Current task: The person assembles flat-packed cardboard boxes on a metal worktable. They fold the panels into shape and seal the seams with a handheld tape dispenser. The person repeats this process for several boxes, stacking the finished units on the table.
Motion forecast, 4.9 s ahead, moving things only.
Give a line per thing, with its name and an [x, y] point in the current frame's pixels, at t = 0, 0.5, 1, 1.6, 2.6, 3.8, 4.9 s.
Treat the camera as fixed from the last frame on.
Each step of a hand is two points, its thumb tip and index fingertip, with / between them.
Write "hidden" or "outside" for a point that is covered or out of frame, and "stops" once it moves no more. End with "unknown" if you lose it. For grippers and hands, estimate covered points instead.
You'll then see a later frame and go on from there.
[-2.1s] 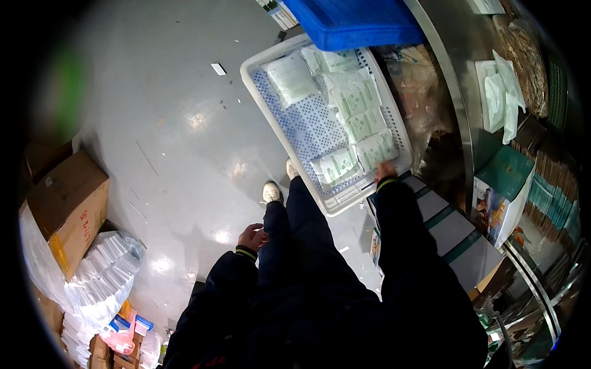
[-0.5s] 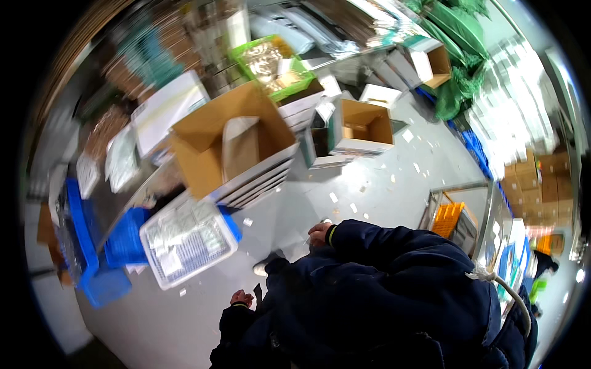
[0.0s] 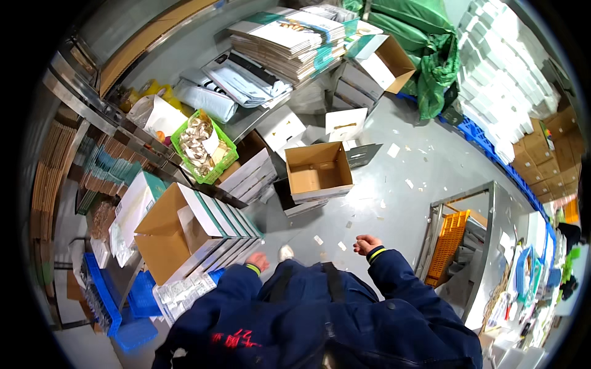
stack of flat green cartons: hidden outside outside outside outside [518, 174] [509, 203]
white paper slip: hidden hidden hidden hidden hidden [524, 227] [506, 248]
left hand: [266, 255]/[266, 254] [304, 182]/[304, 182] [300, 11]/outside outside outside [493, 152]/[502, 158] [492, 194]/[499, 195]
right hand: [359, 240]/[357, 238] [383, 207]/[380, 206] [426, 176]/[424, 176] [420, 142]/[419, 144] [372, 6]/[349, 10] [512, 201]/[508, 203] [502, 256]/[505, 264]

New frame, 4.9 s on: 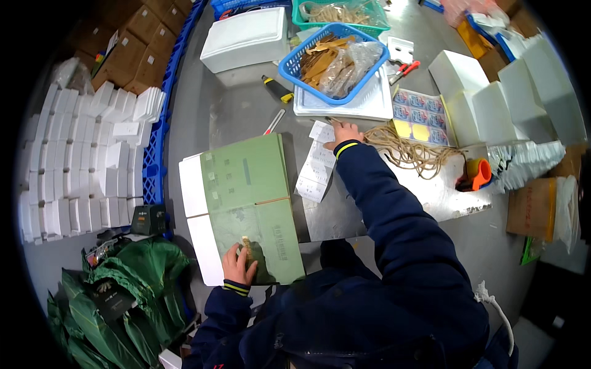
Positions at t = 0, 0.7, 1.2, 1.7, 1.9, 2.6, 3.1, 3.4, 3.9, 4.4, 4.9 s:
stack of flat green cartons: [240, 210] [245, 205] [242, 209] [240, 214] [238, 212] [244, 192] [243, 202] [275, 194] stops
green and white cardboard box: hidden hidden hidden hidden hidden hidden [252, 187] [247, 203] [437, 205] [445, 241] [462, 219]
white paper slip: [317, 161] [369, 118] [366, 106] stops
left hand: [254, 264]/[245, 249] [251, 252]/[244, 240] [220, 248]/[206, 237] [202, 223]/[202, 224] [199, 212]/[192, 207] [209, 220]/[194, 219] [202, 225]/[192, 220] [181, 232]/[183, 231] [333, 200]/[296, 177] [447, 255]/[452, 245] [459, 285]/[458, 272]
right hand: [327, 147]/[336, 126] [396, 118]/[394, 116] [398, 97]/[409, 88] [286, 218]/[296, 205] [285, 225]/[295, 214] [317, 181]/[328, 166] [304, 198]/[326, 178] [316, 202]/[333, 180] [478, 234]/[483, 212] [488, 247]/[484, 221] [484, 235]/[483, 235]

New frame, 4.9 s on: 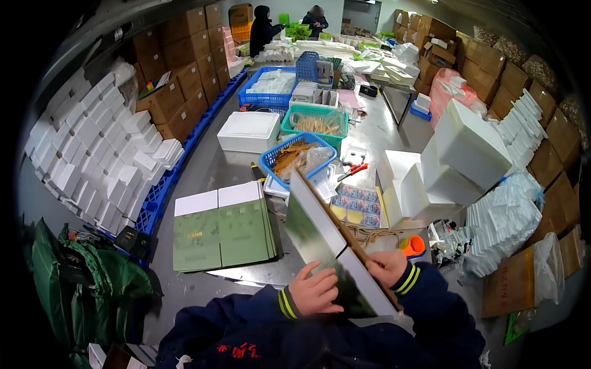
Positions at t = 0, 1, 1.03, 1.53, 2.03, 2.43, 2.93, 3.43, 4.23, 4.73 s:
green and white cardboard box: [337, 247] [345, 234] [348, 233] [347, 243] [334, 245] [328, 252] [328, 249] [329, 245] stops
orange and blue tape dispenser: [411, 247] [411, 247] [411, 247] [411, 247] [411, 247] [411, 247] [422, 247] [415, 273] [420, 258] [372, 268]
left hand: [342, 305]/[335, 289] [346, 254]/[339, 252] [345, 252]/[341, 247] [328, 229]/[328, 226] [310, 214]/[307, 202] [307, 221]/[301, 207] [308, 217]/[296, 204] [312, 219]/[298, 210] [310, 217]/[296, 209] [312, 219]/[302, 203]
right hand: [367, 267]/[370, 269] [359, 262]/[361, 247] [353, 260]/[356, 245] [330, 245]/[332, 227] [359, 272]/[360, 260] [403, 256]/[406, 243] [427, 266]/[432, 251] [408, 296]/[420, 275] [432, 269]/[427, 266] [393, 268]/[389, 275]

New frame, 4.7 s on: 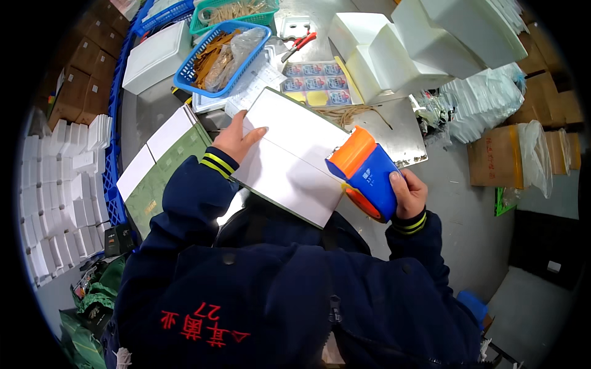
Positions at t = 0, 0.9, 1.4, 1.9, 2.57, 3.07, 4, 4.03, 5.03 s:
green and white cardboard box: [294, 159] [262, 116] [262, 116] [269, 137] [298, 127] [326, 143] [356, 147] [357, 148] [319, 160]
orange and blue tape dispenser: [365, 175] [324, 147] [294, 126] [289, 127] [322, 136] [380, 188] [400, 145] [401, 145] [392, 149]
left hand: [262, 129]/[242, 111] [319, 107]/[320, 136] [247, 95]/[240, 106] [261, 118]/[262, 115] [268, 171]/[276, 110] [290, 183]/[296, 123] [328, 148]/[343, 136] [317, 131]/[337, 115] [287, 205]/[263, 171]
right hand: [394, 174]/[389, 181] [365, 170]/[368, 175] [330, 164]/[342, 157] [326, 165]/[339, 158] [338, 164]/[347, 164] [386, 206]/[387, 194] [383, 159]/[388, 154] [380, 161]/[382, 154] [375, 158]/[361, 149]

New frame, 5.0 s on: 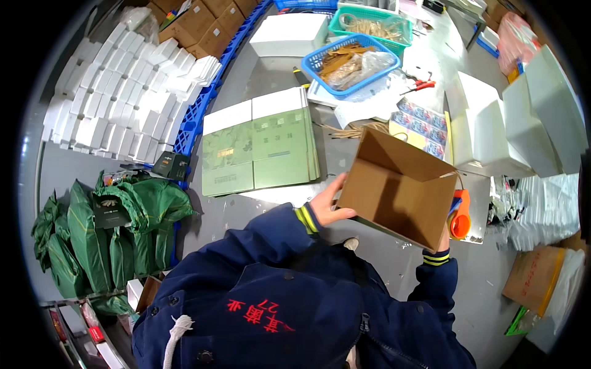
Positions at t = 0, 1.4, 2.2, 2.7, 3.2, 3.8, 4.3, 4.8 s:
green and white cardboard box: [399, 189] [404, 172] stops
green and white cardboard box: [256, 143] [248, 106] [211, 161] [163, 197] [166, 177] [195, 180] [207, 173] [238, 188]
left hand: [352, 213]/[346, 176] [226, 113]/[224, 111] [230, 180]/[203, 140] [220, 225]/[199, 207] [209, 200]/[198, 202] [207, 166]/[208, 166] [221, 135]/[216, 125] [223, 152]/[220, 140]
right hand: [442, 215]/[433, 201] [306, 142]/[315, 139] [302, 220]/[297, 205] [226, 205]/[229, 178] [223, 146]/[224, 133] [225, 170]/[218, 151] [243, 202]/[250, 179] [339, 208]/[346, 187]

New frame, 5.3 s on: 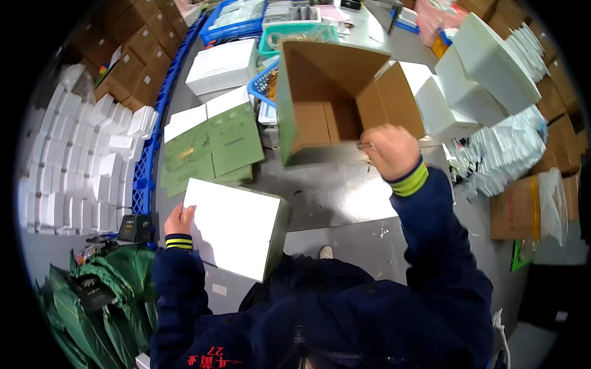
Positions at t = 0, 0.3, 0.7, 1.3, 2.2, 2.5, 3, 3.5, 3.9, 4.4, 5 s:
green and white cardboard box: [344, 103] [299, 58] [301, 69] stops
green and white cardboard box: [235, 229] [242, 226] [297, 210] [327, 205] [298, 181] [298, 181] [298, 181] [309, 200] [324, 171] [350, 174] [351, 174]
orange and blue tape dispenser: hidden hidden [421, 182] [421, 184] [377, 205] [369, 204] [350, 194] [349, 197] [344, 188] [408, 213] [418, 212]
left hand: [193, 208]/[186, 204] [198, 209]/[192, 216] [247, 192]/[233, 204] [277, 177]/[259, 185] [271, 163]/[270, 163] [334, 160]/[343, 184] [264, 159]/[258, 171] [284, 184]/[281, 185] [311, 216]/[303, 159] [314, 213]/[301, 158] [370, 221]/[378, 193]
right hand: [366, 146]/[369, 143] [303, 95]/[298, 73] [351, 193]/[357, 171] [420, 192]/[427, 192] [404, 207]/[402, 200] [397, 208]/[396, 198] [373, 205]/[377, 190] [372, 208]/[376, 191] [370, 205]/[370, 192] [431, 224]/[429, 214] [426, 226]/[425, 213]

